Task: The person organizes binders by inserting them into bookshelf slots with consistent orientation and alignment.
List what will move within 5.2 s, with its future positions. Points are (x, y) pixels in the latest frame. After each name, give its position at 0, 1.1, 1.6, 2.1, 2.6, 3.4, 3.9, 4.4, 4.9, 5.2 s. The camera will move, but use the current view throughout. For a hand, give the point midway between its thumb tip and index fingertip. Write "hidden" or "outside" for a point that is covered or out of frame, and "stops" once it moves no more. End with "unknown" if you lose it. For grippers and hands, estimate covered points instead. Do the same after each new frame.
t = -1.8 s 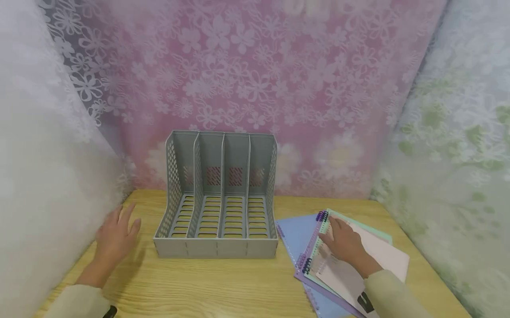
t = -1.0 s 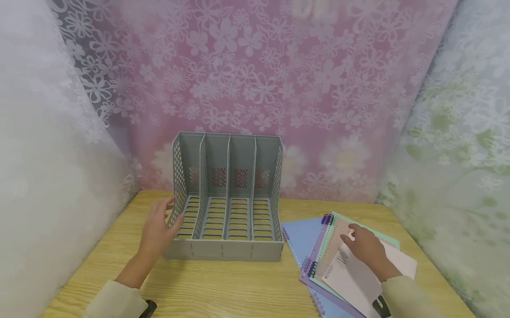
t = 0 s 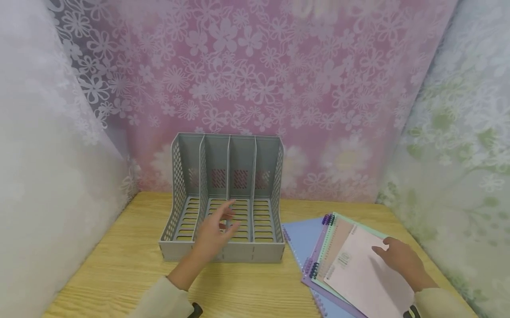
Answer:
left hand: (244, 213) (299, 231) (313, 246) (333, 249) (335, 249) (344, 253) (344, 253) (347, 256) (343, 253) (341, 252)
right hand: (382, 244) (403, 255) (410, 258) (414, 266) (414, 266) (416, 262) (417, 261) (412, 261) (414, 258) (415, 256)

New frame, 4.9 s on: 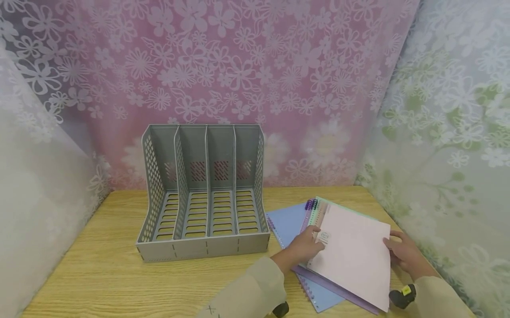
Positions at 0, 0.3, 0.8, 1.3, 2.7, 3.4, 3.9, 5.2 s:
pale pink binder notebook with label: (351, 253) (354, 248) (351, 247) (346, 246) (311, 252) (286, 257) (272, 259) (240, 256)
left hand: (327, 237) (325, 236) (320, 234) (317, 237) (284, 247) (260, 253) (251, 254) (220, 255)
right hand: (391, 234) (391, 233) (388, 229) (381, 225) (341, 213) (320, 216) (306, 218) (277, 212)

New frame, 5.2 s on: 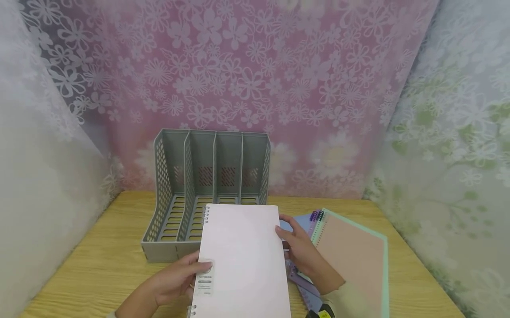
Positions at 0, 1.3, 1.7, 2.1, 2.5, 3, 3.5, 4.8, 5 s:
pale pink binder notebook with label: (241, 262) (216, 245) (200, 235) (185, 223) (169, 212) (138, 193) (108, 174) (152, 171) (159, 173)
left hand: (222, 259) (194, 245) (182, 237) unknown
right hand: (281, 220) (273, 221) (269, 223) stops

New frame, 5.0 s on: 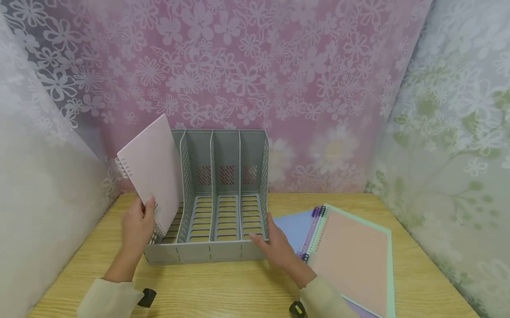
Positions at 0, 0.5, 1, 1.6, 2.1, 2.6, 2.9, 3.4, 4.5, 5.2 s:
pale pink binder notebook with label: (155, 175) (165, 180) (169, 185) (171, 187) (173, 188) stops
left hand: (158, 197) (165, 206) (170, 205) (175, 201) (177, 200) (177, 199) (177, 200) (177, 197) (209, 206) (249, 225)

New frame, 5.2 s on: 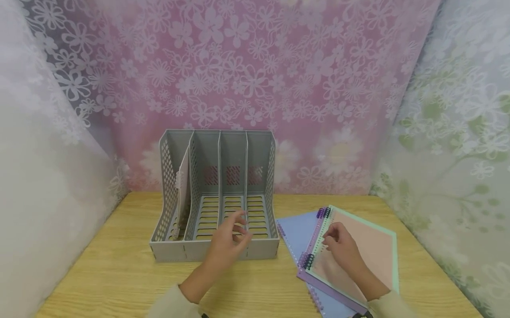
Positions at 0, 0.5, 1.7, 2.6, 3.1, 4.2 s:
left hand: (256, 224) (284, 238) (318, 248) (323, 237) (324, 235) (320, 234)

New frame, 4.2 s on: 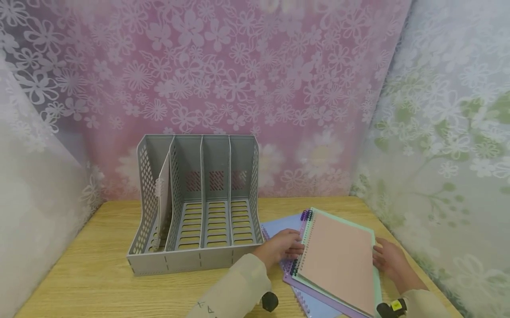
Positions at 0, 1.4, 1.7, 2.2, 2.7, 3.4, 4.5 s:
peach binder notebook: (337, 259) (334, 251) (331, 248) (330, 252) (319, 250) (295, 255) (264, 258)
left hand: (305, 236) (310, 237) (307, 237) (306, 241) (295, 242) (269, 252) (236, 253)
right hand: (383, 237) (373, 237) (371, 236) (367, 234) (358, 226) (338, 225) (306, 224)

